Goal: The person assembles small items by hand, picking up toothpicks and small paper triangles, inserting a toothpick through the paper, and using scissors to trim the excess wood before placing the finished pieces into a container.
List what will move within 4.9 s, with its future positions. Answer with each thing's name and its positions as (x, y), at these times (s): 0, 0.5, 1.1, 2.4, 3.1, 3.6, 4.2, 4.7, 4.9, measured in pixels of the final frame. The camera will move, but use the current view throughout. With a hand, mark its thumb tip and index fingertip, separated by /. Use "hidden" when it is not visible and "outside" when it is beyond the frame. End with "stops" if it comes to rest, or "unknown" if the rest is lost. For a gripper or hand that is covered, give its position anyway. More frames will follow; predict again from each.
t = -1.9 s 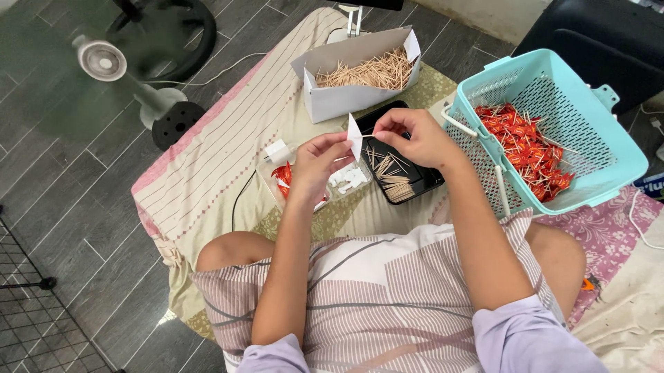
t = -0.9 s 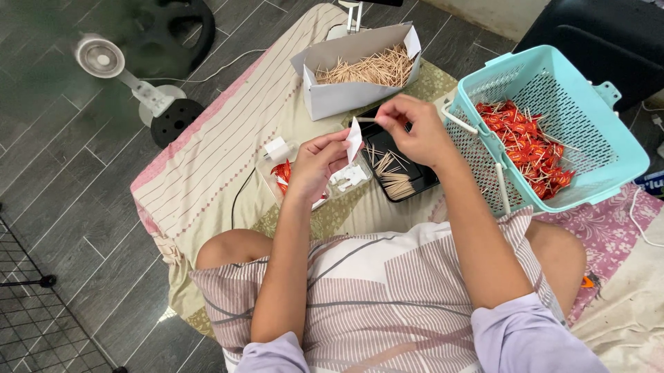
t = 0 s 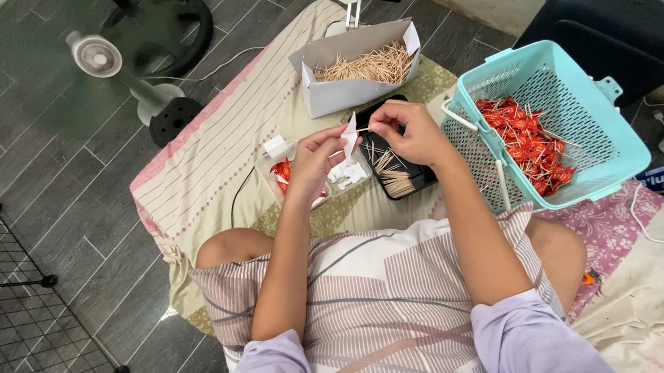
left hand: (340, 140)/(350, 124) (344, 142)/(353, 128) (350, 149)/(358, 123) (334, 149)/(344, 116) (333, 147)/(339, 113) (333, 147)/(337, 110) (343, 146)/(345, 139) (349, 150)/(349, 148) (348, 150)/(348, 149)
right hand: (373, 129)/(375, 124) (375, 126)/(376, 121) (379, 125)/(380, 123) (372, 131)/(374, 126) (372, 131)/(371, 125) (371, 130)/(370, 124) (369, 133)/(369, 129) (371, 140)/(369, 138) (370, 142)/(368, 139)

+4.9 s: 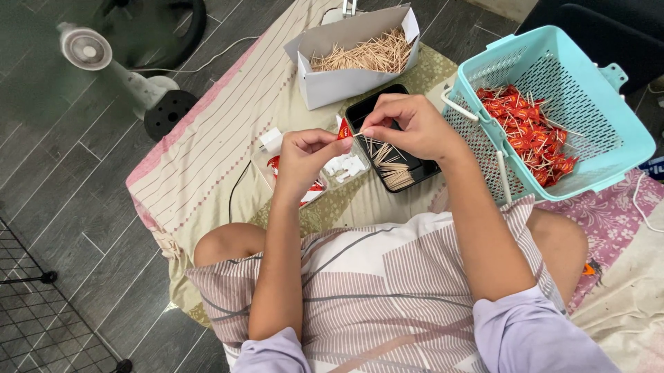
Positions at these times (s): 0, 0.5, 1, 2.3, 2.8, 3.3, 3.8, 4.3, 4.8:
red and white paper flag: (344, 131) (343, 131) (341, 132) (341, 135) (341, 135) (345, 148) (346, 135) (343, 137) (432, 64)
wooden toothpick: (358, 134) (356, 135) (356, 134) (359, 139) (362, 141) (361, 145) (362, 137) (359, 139) (450, 62)
left hand: (346, 144)/(345, 142) (344, 143)/(343, 145) (343, 149)/(342, 136) (348, 147)/(350, 147) (351, 148)/(352, 143) (343, 136)/(342, 138) (293, 121)/(303, 94) (352, 143)/(356, 144) (287, 114)/(278, 92)
right hand: (368, 135)/(366, 132) (366, 135)/(365, 132) (367, 132)/(367, 131) (370, 140)/(371, 136) (372, 138)/(373, 134) (372, 146)/(369, 138) (370, 134)/(373, 133) (371, 138)/(372, 137) (463, 67)/(463, 62)

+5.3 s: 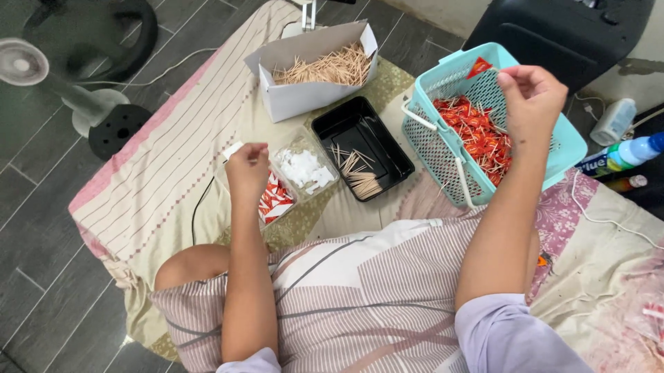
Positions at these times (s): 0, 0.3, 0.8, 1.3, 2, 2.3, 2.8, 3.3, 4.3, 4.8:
red and white paper flag: hidden hidden hidden hidden (304, 140) (304, 139) (303, 138) (300, 138) (320, 134) (317, 133)
wooden toothpick: hidden hidden hidden hidden hidden hidden hidden (332, 155) (333, 127) (332, 129)
left hand: (262, 149)/(263, 145) (265, 170)/(254, 165) (257, 173)/(252, 171) (248, 157)/(248, 149) (299, 140)/(300, 138) (299, 136)/(302, 136) (299, 137)/(301, 135) (296, 138)/(297, 136) (316, 146)/(316, 128) (310, 141)/(304, 111)
right hand: (500, 77)/(503, 75) (492, 82)/(519, 62) (340, 141)/(339, 132) (362, 165)/(361, 163) (329, 160)/(328, 159) (329, 164)/(329, 163) (332, 167)/(330, 169) (337, 153)/(338, 152) (346, 126)/(344, 119) (346, 127)/(341, 119)

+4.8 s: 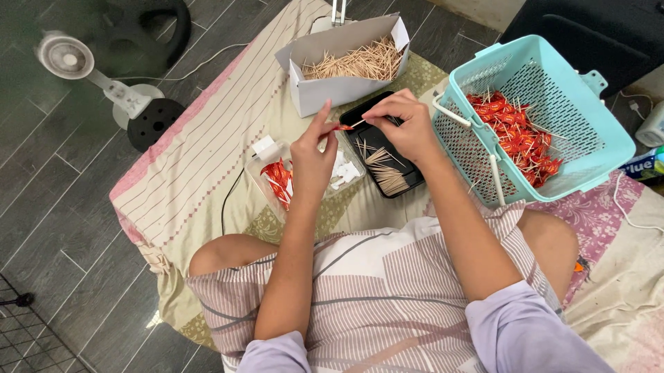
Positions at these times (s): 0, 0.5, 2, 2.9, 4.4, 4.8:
red and white paper flag: (342, 127) (342, 121) (351, 164) (346, 120) (348, 130) (349, 133)
wooden toothpick: (358, 123) (358, 127) (352, 144) (355, 138) (361, 124) (363, 121)
left hand: (335, 136)/(331, 106) (335, 131)/(323, 96) (343, 152)/(349, 154) (325, 123)/(339, 117) (340, 134)/(344, 121) (344, 137)/(348, 119)
right hand: (372, 122)/(367, 114) (370, 126)/(369, 118) (368, 148)/(365, 144) (365, 144)/(366, 137) (370, 127)/(371, 122) (374, 121)/(374, 120)

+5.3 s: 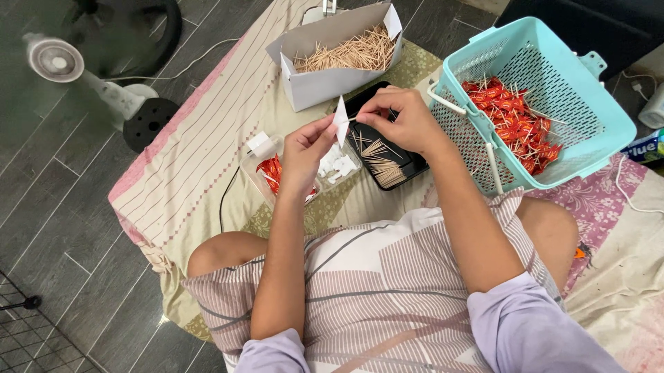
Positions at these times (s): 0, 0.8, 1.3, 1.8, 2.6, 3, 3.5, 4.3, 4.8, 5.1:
red and white paper flag: (340, 121) (343, 125) (338, 120) (340, 121) (342, 127) (338, 126) (340, 129) stops
wooden toothpick: (351, 119) (350, 118) (350, 121) (349, 119) (352, 108) (348, 120) (353, 116) (357, 113) (364, 97) (367, 119)
left hand: (332, 127)/(334, 114) (335, 133)/(338, 120) (337, 129)/(328, 106) (337, 137)/(333, 110) (338, 133)/(333, 109) (335, 133)/(329, 103) (339, 138)/(330, 100) (342, 143)/(318, 89) (337, 131)/(332, 93) (336, 137)/(310, 106)
right hand: (361, 119)/(362, 114) (361, 118)/(362, 112) (357, 122)/(356, 122) (359, 121)/(360, 117) (363, 112)/(363, 111) (358, 121)/(361, 120) (360, 109)/(369, 124) (365, 99)/(377, 127) (382, 87)/(380, 116) (385, 117)/(382, 132)

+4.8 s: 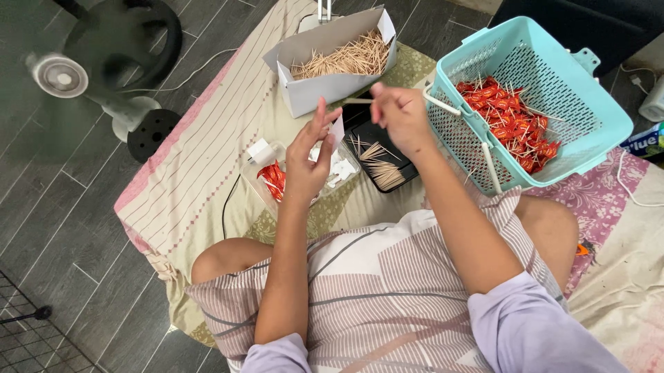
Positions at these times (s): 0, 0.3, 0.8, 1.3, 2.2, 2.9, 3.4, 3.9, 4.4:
red and white paper flag: (336, 132) (337, 135) (359, 157) (364, 154) (366, 153) (363, 161) stops
wooden toothpick: (359, 100) (363, 122) (368, 154) (370, 153) (373, 154) (372, 161) stops
left hand: (332, 135)/(325, 98) (334, 141)/(307, 111) (350, 161)/(328, 139) (348, 162)/(337, 140) (346, 166)/(351, 145) (360, 170)/(363, 164) (364, 169)/(364, 167) stops
right hand: (376, 90)/(376, 118) (380, 119)/(379, 135) (378, 153)/(378, 148) (379, 154)/(377, 149) (382, 154)/(379, 150) (382, 161)/(378, 157) (381, 165)/(378, 163) stops

